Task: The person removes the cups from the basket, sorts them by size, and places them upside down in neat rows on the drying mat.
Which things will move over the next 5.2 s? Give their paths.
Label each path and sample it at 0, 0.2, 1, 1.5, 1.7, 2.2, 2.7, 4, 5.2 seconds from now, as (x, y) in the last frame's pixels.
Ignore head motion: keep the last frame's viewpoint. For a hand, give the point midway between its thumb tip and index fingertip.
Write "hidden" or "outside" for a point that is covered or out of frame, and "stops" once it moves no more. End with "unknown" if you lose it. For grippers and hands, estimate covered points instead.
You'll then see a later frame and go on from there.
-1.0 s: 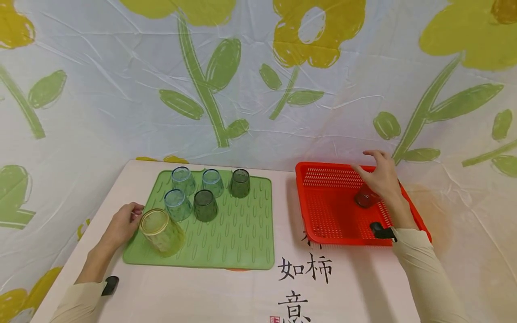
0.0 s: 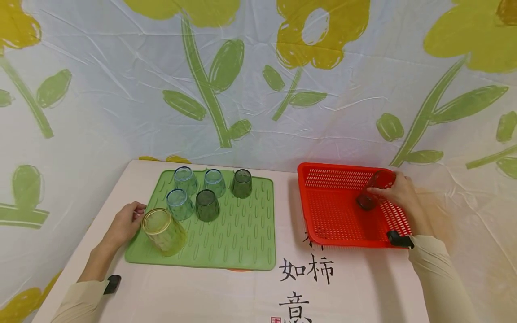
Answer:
tall gray glass: (374, 190) (374, 190) (373, 188) (370, 187) (368, 187) (357, 184) (334, 185) (275, 201) (266, 217)
left hand: (143, 214) (143, 214) (138, 205) (130, 195) (130, 192) (145, 186) (182, 185) (261, 211) (250, 208)
right hand: (383, 182) (381, 183) (378, 179) (378, 179) (374, 180) (362, 178) (338, 180) (280, 196) (277, 221)

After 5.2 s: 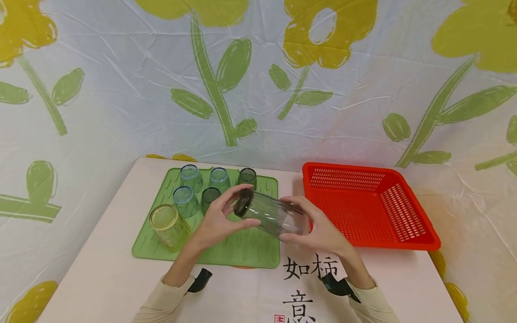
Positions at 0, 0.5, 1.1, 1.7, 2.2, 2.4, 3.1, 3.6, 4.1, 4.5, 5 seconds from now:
tall gray glass: (271, 214) (265, 216) (261, 218) (249, 219) (236, 221) (233, 221) (218, 221) (212, 226) stops
left hand: (255, 205) (267, 208) (268, 211) (215, 190) (167, 177) (152, 176) (149, 190) (148, 203) (150, 206) (150, 207) (151, 201)
right hand: (282, 219) (270, 221) (261, 219) (250, 218) (237, 219) (233, 219) (217, 219) (211, 223) (207, 228) (208, 226) (213, 225)

